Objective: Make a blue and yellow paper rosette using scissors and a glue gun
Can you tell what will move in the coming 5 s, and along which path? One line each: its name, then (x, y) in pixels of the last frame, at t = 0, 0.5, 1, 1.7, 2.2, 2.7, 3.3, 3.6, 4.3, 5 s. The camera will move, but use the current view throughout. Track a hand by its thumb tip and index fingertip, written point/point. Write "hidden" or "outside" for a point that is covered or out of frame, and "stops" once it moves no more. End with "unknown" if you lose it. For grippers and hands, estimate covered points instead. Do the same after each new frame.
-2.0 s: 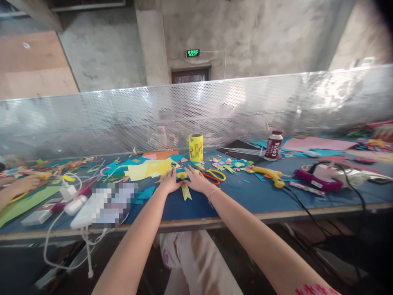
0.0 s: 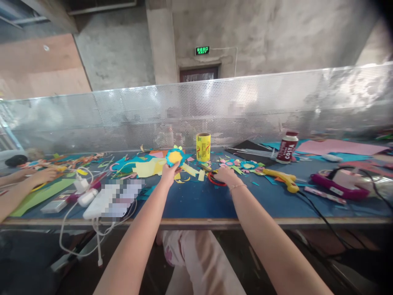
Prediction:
blue and yellow paper rosette: (176, 157) (166, 156) (161, 156) (162, 153) (165, 153) stops
red-handled scissors: (214, 178) (214, 180) (213, 176) (201, 182) (200, 179) (198, 176) stops
left hand: (180, 161)/(178, 159) (175, 162)/(171, 158) (167, 159)/(165, 157) (168, 157)/(164, 156) (170, 157)/(167, 157) stops
right hand: (211, 173)/(215, 169) (212, 178)/(215, 177) (213, 175)/(215, 175) (191, 183)/(196, 182) (188, 179)/(195, 179) stops

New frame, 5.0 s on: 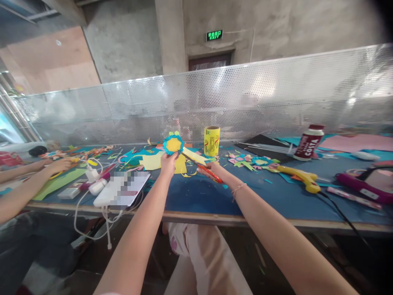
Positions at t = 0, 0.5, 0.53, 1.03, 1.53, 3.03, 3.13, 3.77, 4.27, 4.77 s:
blue and yellow paper rosette: (174, 145) (176, 145) (176, 146) (176, 145) (163, 144) (196, 156) (196, 159) (197, 158) (186, 166) (186, 169)
red-handled scissors: (205, 170) (206, 170) (206, 170) (206, 169) (212, 167) hidden hidden hidden (220, 175) (219, 174)
bright yellow paper sheet: (180, 166) (180, 166) (180, 166) (180, 166) (180, 166) (180, 166) (180, 166) (180, 166) (180, 166) (172, 157)
left hand: (179, 150)/(176, 149) (181, 152)/(178, 149) (181, 152)/(178, 149) (181, 152)/(178, 150) (171, 149)/(167, 146) (198, 164)/(196, 160) (199, 168)/(196, 162) (200, 174)/(199, 169) (191, 172)/(188, 168) (175, 165)/(173, 164)
right hand: (195, 170)/(204, 174) (195, 170)/(201, 172) (195, 170)/(201, 172) (195, 170)/(201, 171) (201, 161)/(207, 167) (194, 169)/(200, 169) (194, 170)/(200, 169) (195, 165)/(200, 168) (211, 163)/(211, 160) (218, 171)/(226, 165)

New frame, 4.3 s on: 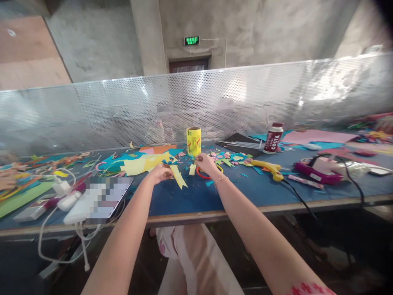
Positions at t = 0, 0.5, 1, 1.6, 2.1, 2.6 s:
red-handled scissors: (203, 174) (202, 172) (203, 170) (200, 161) stops
bright yellow paper sheet: (155, 161) (156, 160) (153, 162) (152, 161) (167, 157) (181, 161)
left hand: (176, 173)/(172, 170) (160, 168)/(158, 167) (152, 170)/(147, 169) (141, 160)/(141, 158) (158, 153)/(156, 155) (171, 161)/(169, 160)
right hand: (194, 162)/(194, 160) (201, 170)/(208, 163) (198, 169)/(207, 160) (194, 153)/(198, 152) (187, 155)/(192, 152) (189, 153)/(193, 152)

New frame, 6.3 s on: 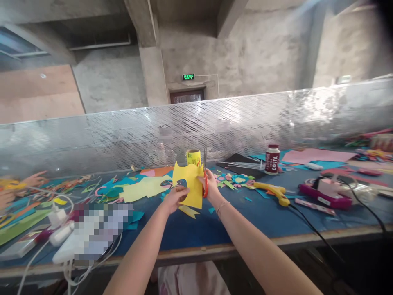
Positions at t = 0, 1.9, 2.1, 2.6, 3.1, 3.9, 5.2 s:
red-handled scissors: (205, 180) (195, 194) (195, 190) (194, 195) stops
bright yellow paper sheet: (189, 184) (167, 180) (169, 174) (163, 181) stops
left hand: (191, 189)/(188, 191) (179, 183)/(177, 187) (186, 188)/(182, 190) (169, 177)/(166, 180) (171, 176)/(167, 179) (174, 178)/(169, 179) (170, 176)/(168, 178)
right hand: (197, 177)/(202, 170) (183, 189)/(187, 189) (185, 187)/(190, 187) (182, 190)/(187, 190) (180, 191)/(184, 190) (180, 190)/(184, 190) (181, 190)/(185, 193)

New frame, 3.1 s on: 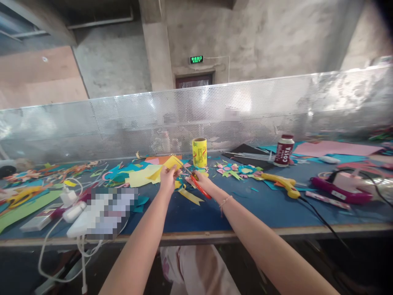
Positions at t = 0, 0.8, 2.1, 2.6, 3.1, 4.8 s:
bright yellow paper sheet: (168, 167) (170, 169) (170, 169) (168, 166) (162, 162) (172, 166)
left hand: (177, 164)/(172, 166) (179, 166)/(174, 167) (175, 164)/(173, 166) (168, 161)/(165, 169) (175, 163)/(169, 169) (179, 164)/(175, 164)

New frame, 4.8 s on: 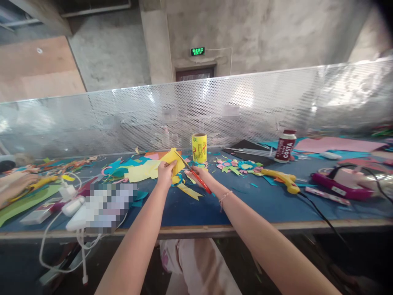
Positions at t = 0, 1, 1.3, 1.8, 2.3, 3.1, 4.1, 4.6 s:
bright yellow paper sheet: (171, 161) (173, 161) (170, 161) (169, 161) (170, 160) (168, 160) (167, 156) (166, 156)

